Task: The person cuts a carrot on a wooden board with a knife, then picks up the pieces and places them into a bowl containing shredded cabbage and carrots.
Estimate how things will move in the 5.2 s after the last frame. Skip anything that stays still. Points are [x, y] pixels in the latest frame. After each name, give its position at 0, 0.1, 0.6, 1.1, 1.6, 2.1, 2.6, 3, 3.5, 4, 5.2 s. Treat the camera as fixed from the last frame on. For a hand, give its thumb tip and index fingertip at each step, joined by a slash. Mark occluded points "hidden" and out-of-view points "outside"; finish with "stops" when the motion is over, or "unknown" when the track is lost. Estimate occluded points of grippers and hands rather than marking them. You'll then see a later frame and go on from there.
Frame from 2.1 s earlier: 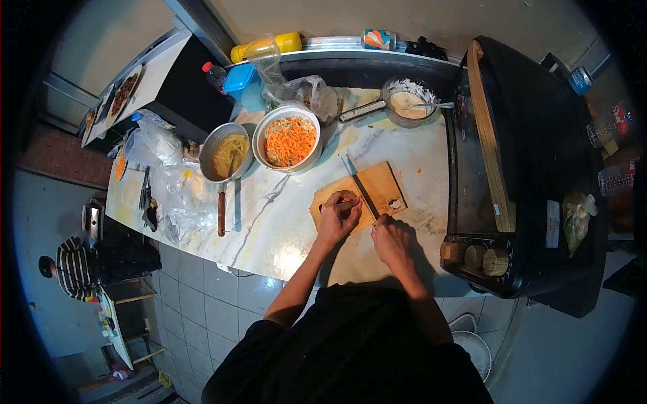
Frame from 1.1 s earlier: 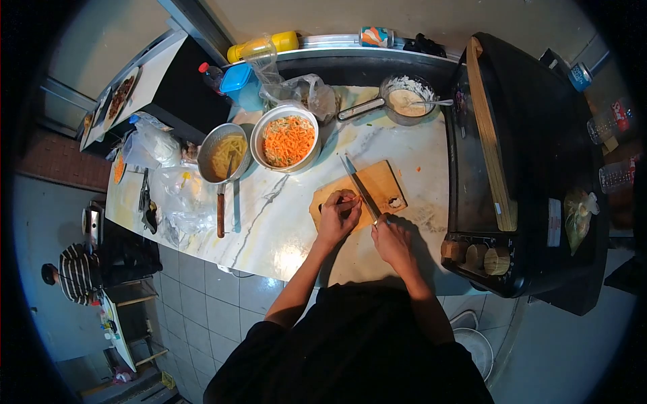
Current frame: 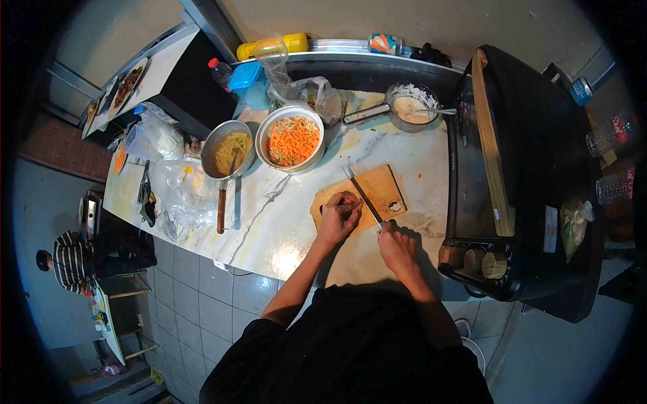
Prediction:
right hand: [378, 234]/[388, 229] [376, 231]/[387, 226] [373, 228]/[383, 223] [369, 228]/[381, 219] [366, 230]/[377, 227] [379, 226]/[386, 224] [371, 224]/[382, 217] stops

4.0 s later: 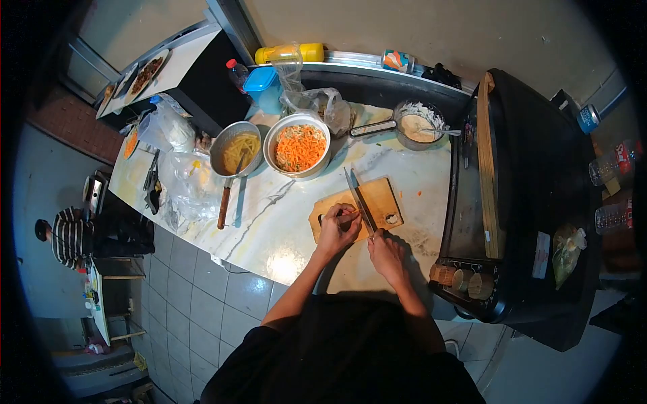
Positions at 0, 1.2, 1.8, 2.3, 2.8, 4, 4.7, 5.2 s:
kitchen knife: [364, 210] [363, 213] [366, 212] [381, 215] [371, 220] [357, 214] [322, 159] [383, 210]
small carrot piece: [357, 214] [357, 216] [357, 215] [359, 212] [359, 210] [342, 193] [298, 151] hidden
left hand: [357, 218]/[357, 212] [358, 218]/[356, 211] [356, 217]/[355, 211] [357, 212]/[356, 207] [360, 216]/[356, 201] [341, 195]/[340, 187] [301, 157]/[298, 146] [347, 207]/[349, 192]
right hand: [369, 238]/[379, 235] [369, 238]/[377, 233] [371, 241]/[378, 235] [380, 239]/[387, 243] [369, 244]/[378, 249] [359, 232]/[367, 237] [332, 179]/[343, 181] [384, 236]/[390, 241]

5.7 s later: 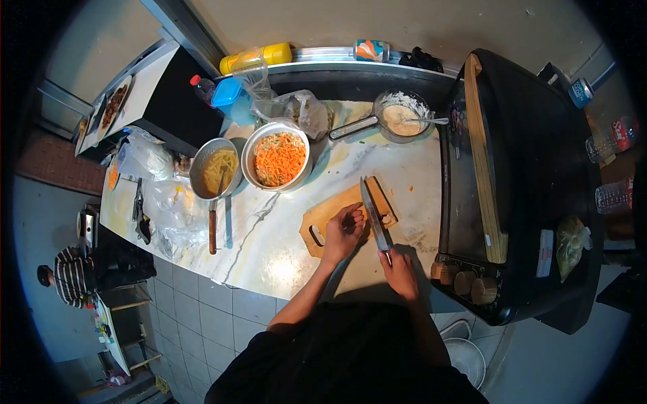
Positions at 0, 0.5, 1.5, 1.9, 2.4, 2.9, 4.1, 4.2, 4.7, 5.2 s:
kitchen knife: [377, 224] [354, 220] [342, 204] [345, 202] [345, 202] [347, 204] [362, 225] stops
metal bowl of shredded cabbage and carrots: [277, 158] [277, 158] [277, 158] [277, 157] [277, 157] [288, 176] [289, 185] stops
left hand: [361, 221]/[359, 204] [343, 215]/[338, 199] [290, 168]/[290, 154] [298, 158]/[302, 152] [297, 156]/[298, 154] [313, 181]/[313, 177] [350, 216]/[347, 213] [349, 216]/[346, 212] [343, 219]/[345, 212] [349, 222]/[348, 215]
right hand: [380, 252]/[387, 255] [358, 246]/[366, 251] [349, 228]/[358, 232] [350, 224]/[360, 228] [350, 225]/[359, 228] [350, 226]/[360, 230] [365, 250]/[372, 252] [365, 251]/[371, 251] [367, 248]/[376, 246] [366, 248]/[378, 243]

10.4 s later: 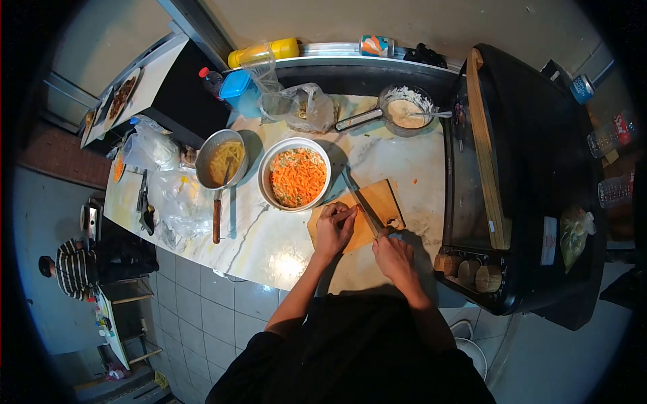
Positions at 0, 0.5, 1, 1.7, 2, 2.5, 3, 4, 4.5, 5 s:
right hand: [375, 241]/[385, 232] [371, 242]/[382, 235] [370, 241]/[378, 239] [386, 244]/[395, 240] [372, 246]/[382, 244] stops

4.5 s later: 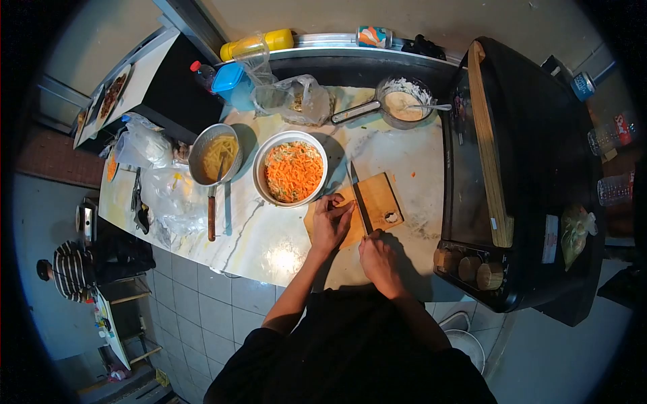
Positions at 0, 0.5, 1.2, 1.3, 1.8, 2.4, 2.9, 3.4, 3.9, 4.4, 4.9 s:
right hand: [361, 238]/[373, 236] [368, 239]/[378, 238] [363, 240]/[372, 236] [364, 238]/[373, 235] [361, 240]/[372, 237] [371, 234]/[380, 229] [362, 237]/[373, 234] [364, 235]/[373, 234] [379, 244]/[383, 241] [370, 236]/[381, 231] [363, 237]/[375, 233]

